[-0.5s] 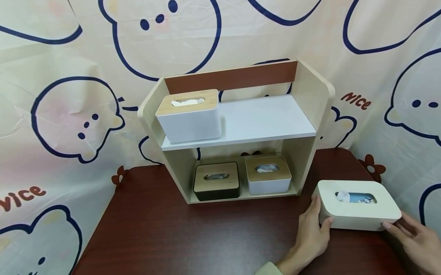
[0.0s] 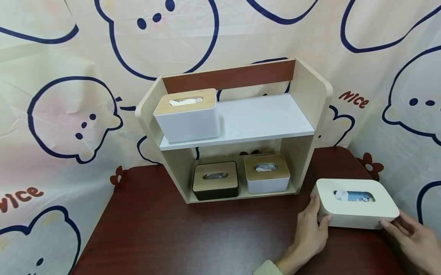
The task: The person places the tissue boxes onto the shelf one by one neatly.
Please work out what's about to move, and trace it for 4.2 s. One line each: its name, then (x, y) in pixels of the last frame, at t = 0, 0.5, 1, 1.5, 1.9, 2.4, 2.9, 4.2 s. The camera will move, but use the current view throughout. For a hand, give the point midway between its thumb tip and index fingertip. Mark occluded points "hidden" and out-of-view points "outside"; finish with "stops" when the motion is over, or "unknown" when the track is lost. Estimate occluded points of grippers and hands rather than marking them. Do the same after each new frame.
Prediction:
cream tissue box with rounded corners: (355, 203) (355, 203) (355, 202) (351, 203) (346, 201) (332, 199) (314, 192) (281, 160)
left hand: (320, 204) (320, 204) (320, 204) (314, 205) (307, 205) (290, 203) (271, 195) (233, 164)
right hand: (385, 209) (385, 209) (384, 205) (382, 204) (376, 205) (366, 204) (348, 196) (317, 161)

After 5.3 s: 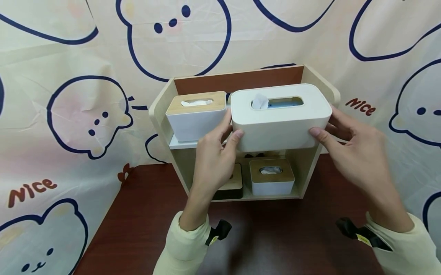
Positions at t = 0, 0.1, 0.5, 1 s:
left hand: (232, 119) (232, 116) (233, 110) (234, 109)
right hand: (312, 116) (310, 114) (302, 108) (301, 105)

